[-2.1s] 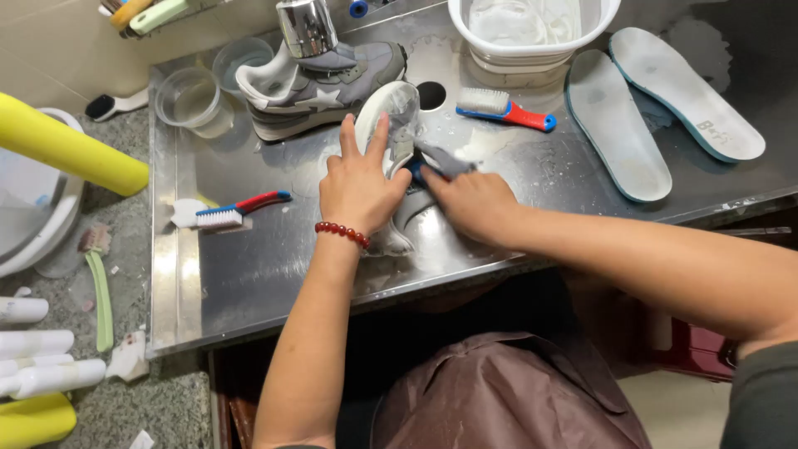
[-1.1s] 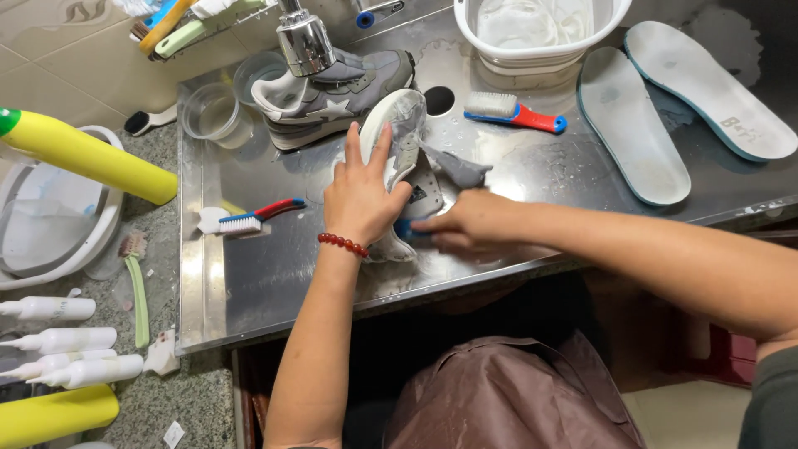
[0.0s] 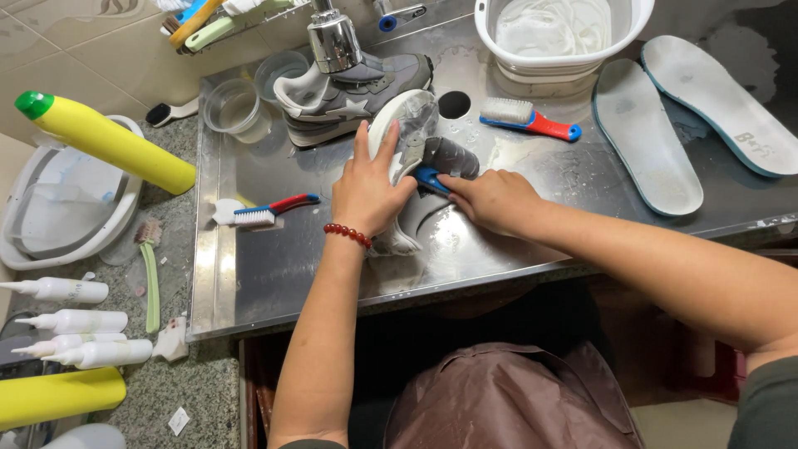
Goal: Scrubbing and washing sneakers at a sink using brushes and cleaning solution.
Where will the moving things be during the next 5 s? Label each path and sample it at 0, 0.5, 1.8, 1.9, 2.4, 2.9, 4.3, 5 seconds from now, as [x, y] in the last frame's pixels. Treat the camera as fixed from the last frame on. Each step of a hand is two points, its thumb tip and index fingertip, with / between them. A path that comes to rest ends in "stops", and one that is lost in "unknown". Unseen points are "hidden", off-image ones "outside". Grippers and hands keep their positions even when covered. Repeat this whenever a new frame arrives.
soapy gray sneaker with white star: [405, 168] [410, 174] [385, 159] [381, 158] [375, 158] [374, 154] [381, 169] [378, 176]
blue and red scrub brush: [435, 183] hidden [359, 233] [362, 218] [359, 239] [353, 219] [565, 16] [548, 27]
left hand: [408, 183]/[395, 122] [424, 181]/[396, 125] [325, 193]/[322, 203] [325, 194]/[320, 204] [320, 191]/[311, 198] [318, 187]/[312, 199] [369, 203]/[304, 182] [336, 185]/[349, 195]
right hand: [451, 202]/[440, 181] [421, 255]/[405, 239] [366, 233]/[353, 232] [371, 211]/[374, 223] [369, 253]/[353, 233] [362, 223]/[348, 218] [557, 35]/[561, 14] [564, 36]/[552, 20]

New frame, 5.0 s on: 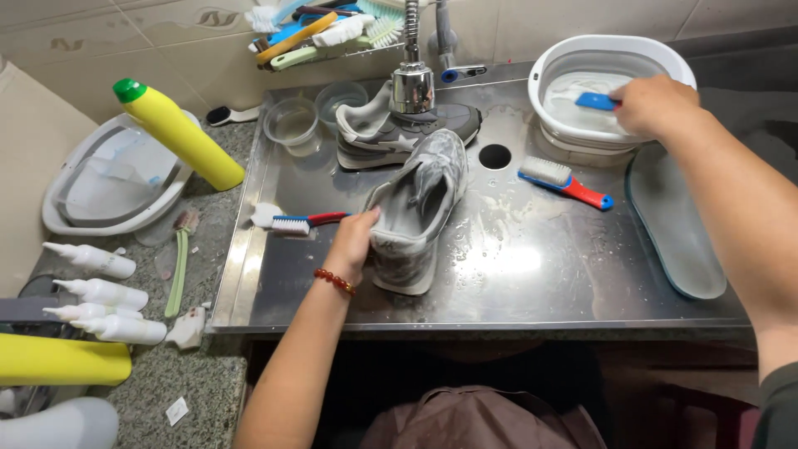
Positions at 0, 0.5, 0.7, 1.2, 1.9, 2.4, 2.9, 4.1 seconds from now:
soapy gray sneaker with white star: [416, 210] [449, 221] [458, 225] [445, 206] [500, 207] [491, 204] [493, 207] [491, 216]
blue and red scrub brush: [603, 102] [496, 179] [487, 180] [504, 246] [548, 245] hidden hidden [503, 269]
left hand: [375, 211]/[384, 222] [421, 231]/[410, 227] [446, 234]/[411, 202] [383, 227]/[378, 209] [450, 246]/[473, 187] [457, 245]/[462, 183] [448, 256]/[464, 188] [438, 258]/[461, 196]
right hand: [618, 113]/[608, 97] [469, 212]/[492, 223] [485, 220]/[492, 216] [510, 226]/[511, 220] [560, 267]/[560, 238] [523, 230]/[530, 225] [517, 246]/[507, 236] [511, 280]/[503, 268]

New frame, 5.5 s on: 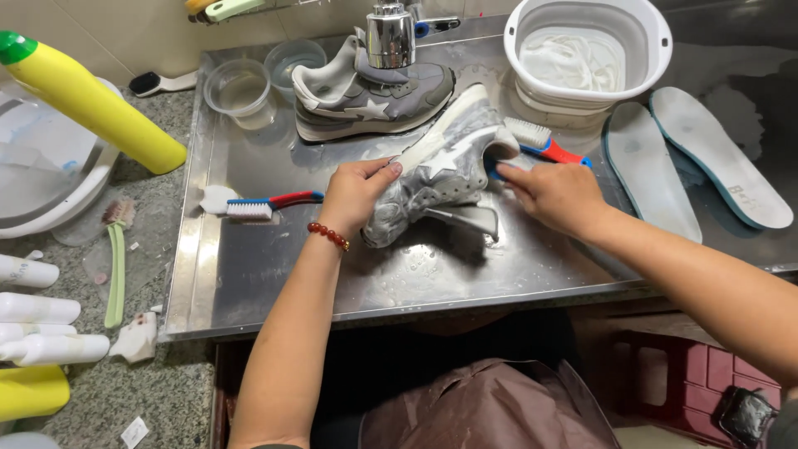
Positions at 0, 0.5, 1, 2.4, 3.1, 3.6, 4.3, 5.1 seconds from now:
soapy gray sneaker with white star: [439, 172] [446, 171] [440, 160] [439, 153] [446, 161] [397, 185] [421, 187] [411, 214]
blue and red scrub brush: [497, 171] [472, 188] [449, 205] [511, 149] [498, 172] [487, 193] [490, 106] [454, 200]
left hand: [402, 171]/[402, 163] [412, 159]/[405, 155] [404, 152]/[397, 150] [399, 142]/[389, 147] [412, 153]/[404, 153] [353, 184]/[362, 198] [380, 201]/[386, 202] [364, 186]/[385, 188]
right hand: [503, 198]/[494, 182] [475, 212]/[480, 205] [474, 204]/[467, 190] [521, 172]/[505, 147] [480, 179]/[474, 161] [505, 217]/[487, 193] [464, 136]/[479, 136] [460, 231]/[467, 192]

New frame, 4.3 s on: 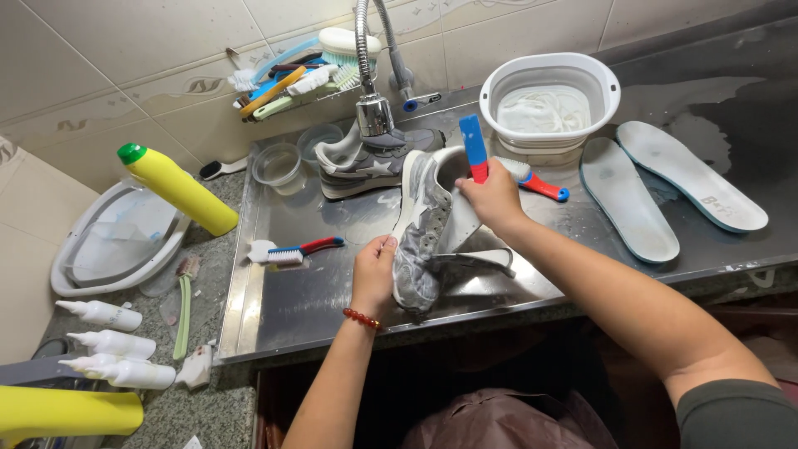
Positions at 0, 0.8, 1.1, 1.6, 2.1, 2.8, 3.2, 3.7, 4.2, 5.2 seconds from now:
soapy gray sneaker with white star: [428, 227] [419, 249] [413, 213] [405, 211] [405, 217] [400, 229] [406, 233] [407, 226] [401, 225] [449, 250]
blue and red scrub brush: [476, 155] [442, 227] [437, 271] [407, 248] [391, 266] [435, 273] [422, 260] [408, 253] [446, 255] [513, 231]
left hand: [393, 242]/[400, 244] [376, 229]/[396, 231] [367, 237]/[381, 235] [375, 228]/[385, 236] [374, 229]/[384, 241] [348, 251]/[363, 238] [372, 254]/[370, 234] [370, 252]/[372, 233] [357, 252]/[363, 238] [424, 292]/[401, 237]
right hand: [458, 181]/[472, 180] [450, 252]/[452, 219] [453, 285]/[450, 267] [411, 249]/[406, 260] [395, 276]/[389, 270] [452, 294]/[441, 270] [440, 274]/[427, 251] [434, 269]/[418, 253] [465, 268]/[452, 246] [484, 263]/[496, 237]

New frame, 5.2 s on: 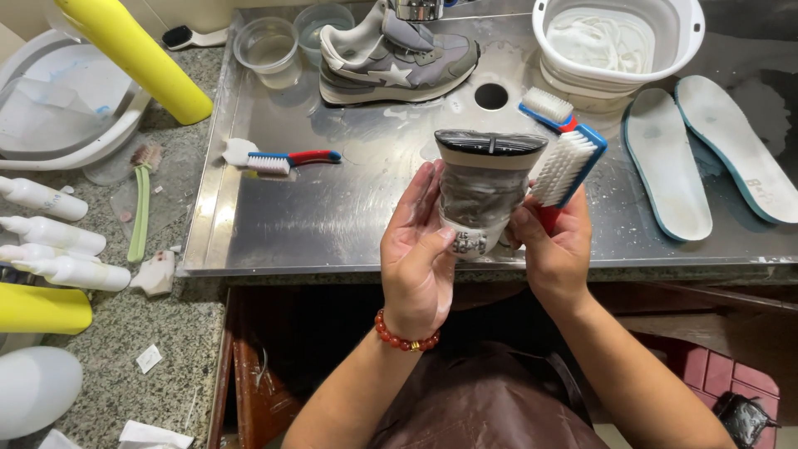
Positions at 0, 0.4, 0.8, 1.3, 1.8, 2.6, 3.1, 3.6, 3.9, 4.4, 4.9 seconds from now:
soapy gray sneaker with white star: [484, 190] [499, 188] [483, 168] [512, 154] [544, 137] [544, 110] [450, 162] [422, 196] [424, 187] [416, 165] [432, 160]
blue and red scrub brush: [561, 181] [578, 182] [558, 165] [578, 177] [561, 202] [538, 181] [550, 217] [473, 212] [485, 215] [440, 151] [440, 164]
left hand: [449, 233]/[430, 164] [455, 223]/[438, 164] [432, 197]/[465, 190] [490, 214]/[495, 187] [502, 195]/[518, 176] [450, 162]/[498, 135] [494, 235]/[479, 224] [472, 273]/[465, 257] [420, 195]/[435, 221] [402, 201]/[411, 162] [423, 206]/[433, 166]
right hand: [518, 212]/[538, 184] [531, 217]/[549, 180] [510, 204]/[533, 164] [591, 214]/[574, 191] [585, 222]/[595, 186] [565, 206]/[577, 173] [570, 233]/[581, 195] [496, 231]/[487, 206] [499, 235]/[490, 208] [451, 179]/[444, 147] [459, 190]/[456, 154]

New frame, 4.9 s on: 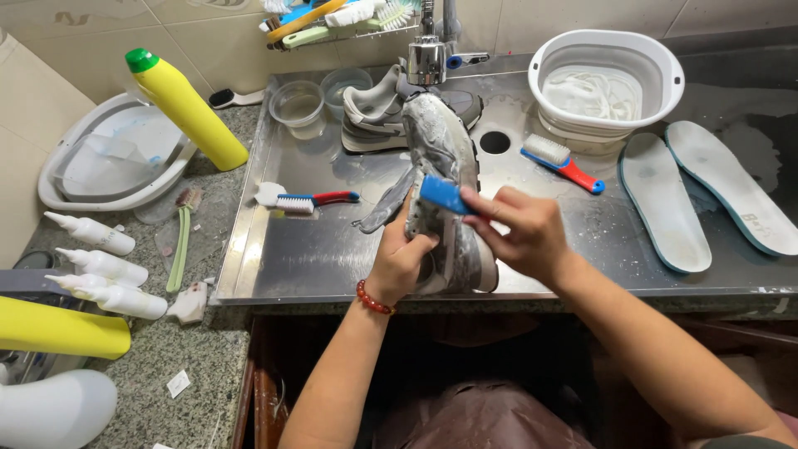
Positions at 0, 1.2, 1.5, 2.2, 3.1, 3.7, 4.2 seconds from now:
soapy gray sneaker with white star: [441, 193] [438, 188] [430, 185] [437, 115] [431, 125] [439, 155] [438, 153]
blue and red scrub brush: [451, 198] [531, 208] [546, 199] stops
chrome flexible faucet spout: [426, 62] [426, 62] [426, 62] [426, 62] [426, 26] [430, 66] [436, 95]
chrome faucet lever with blue cap: [468, 60] [468, 60] [468, 60] [471, 24] outside outside outside
left hand: [434, 235]/[442, 199] [449, 203]/[444, 193] [440, 176]/[444, 169] [438, 107]/[406, 62] [409, 123]/[383, 73] [409, 133]/[393, 109] [427, 126]/[420, 111]
right hand: [466, 219]/[461, 187] [547, 207]/[554, 203] [535, 169]/[534, 150] [476, 17]/[487, 9] outside [440, 14]/outside [479, 28]/outside

